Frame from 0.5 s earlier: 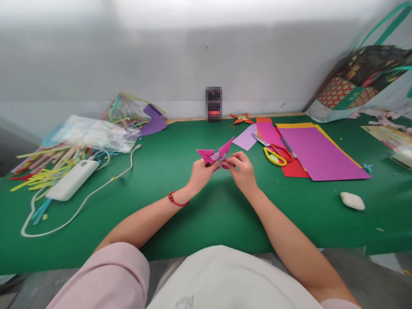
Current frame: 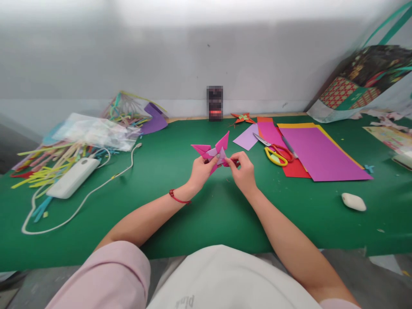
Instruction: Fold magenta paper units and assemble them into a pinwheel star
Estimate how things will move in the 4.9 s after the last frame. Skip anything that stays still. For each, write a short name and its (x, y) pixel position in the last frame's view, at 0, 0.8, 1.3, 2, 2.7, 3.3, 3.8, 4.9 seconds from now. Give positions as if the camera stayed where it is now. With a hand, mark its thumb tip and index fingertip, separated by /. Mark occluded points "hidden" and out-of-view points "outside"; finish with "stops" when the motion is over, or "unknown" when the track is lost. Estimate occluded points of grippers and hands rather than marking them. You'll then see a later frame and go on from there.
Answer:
left hand: (220, 156)/(219, 156) (219, 158)/(217, 157) (220, 160)/(219, 166) (220, 158)/(219, 161) (222, 160)/(221, 163) (220, 155)/(219, 155) (222, 159)/(221, 158) (223, 162)/(222, 161)

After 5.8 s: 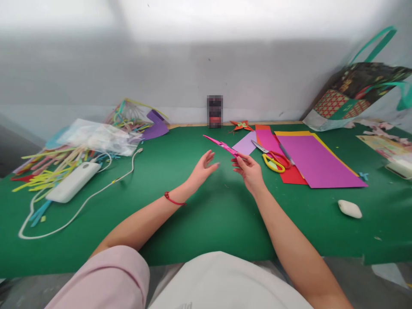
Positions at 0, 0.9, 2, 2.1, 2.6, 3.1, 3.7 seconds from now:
magenta paper pinwheel star: (226, 148) (220, 160) (221, 164) stops
left hand: (221, 165)/(216, 151) (221, 164)/(219, 168) (222, 170)/(216, 176) unknown
right hand: (235, 158)/(234, 155) (227, 167)/(226, 169) (224, 167)/(226, 172) (225, 165)/(225, 171) (226, 164)/(226, 172) (228, 164)/(228, 175) (234, 158)/(227, 175)

